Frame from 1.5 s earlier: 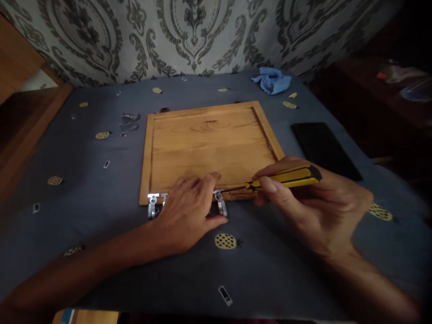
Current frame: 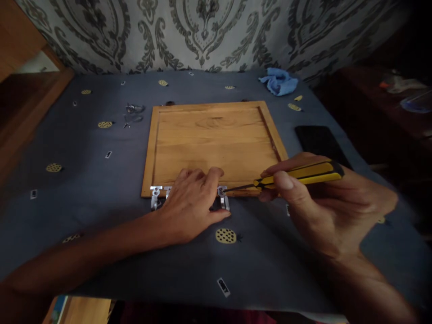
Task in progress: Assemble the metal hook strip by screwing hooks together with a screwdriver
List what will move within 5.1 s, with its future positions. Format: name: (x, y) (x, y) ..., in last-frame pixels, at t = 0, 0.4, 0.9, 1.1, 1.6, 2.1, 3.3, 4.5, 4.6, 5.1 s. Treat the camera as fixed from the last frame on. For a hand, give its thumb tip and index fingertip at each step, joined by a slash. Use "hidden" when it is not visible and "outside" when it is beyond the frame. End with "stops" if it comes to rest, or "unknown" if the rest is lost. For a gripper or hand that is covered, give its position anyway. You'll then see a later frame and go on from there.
yellow and black screwdriver: (287, 178) (281, 189) (277, 180) (282, 177) (273, 176) (263, 172) (249, 173) (284, 176) (284, 177) (269, 180)
right hand: (263, 173)/(267, 180) (250, 184)/(257, 188) (250, 175)/(255, 185) (257, 172)/(260, 185) (249, 169)/(254, 182) (246, 178)/(240, 161) (253, 174)/(242, 148) (279, 171)/(272, 157) (275, 172)/(271, 159) (260, 179)/(266, 163)

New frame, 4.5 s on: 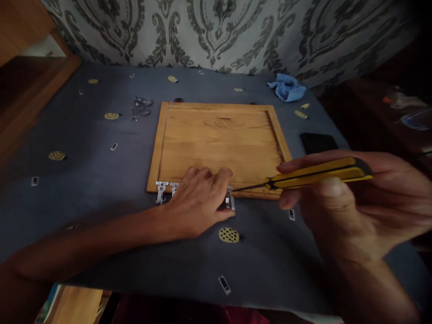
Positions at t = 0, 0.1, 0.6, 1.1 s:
yellow and black screwdriver: (304, 177) (303, 178) (287, 181) (285, 187)
right hand: (299, 173)/(291, 158) (295, 173)/(289, 160) (276, 179)/(285, 164) (273, 190)/(299, 162)

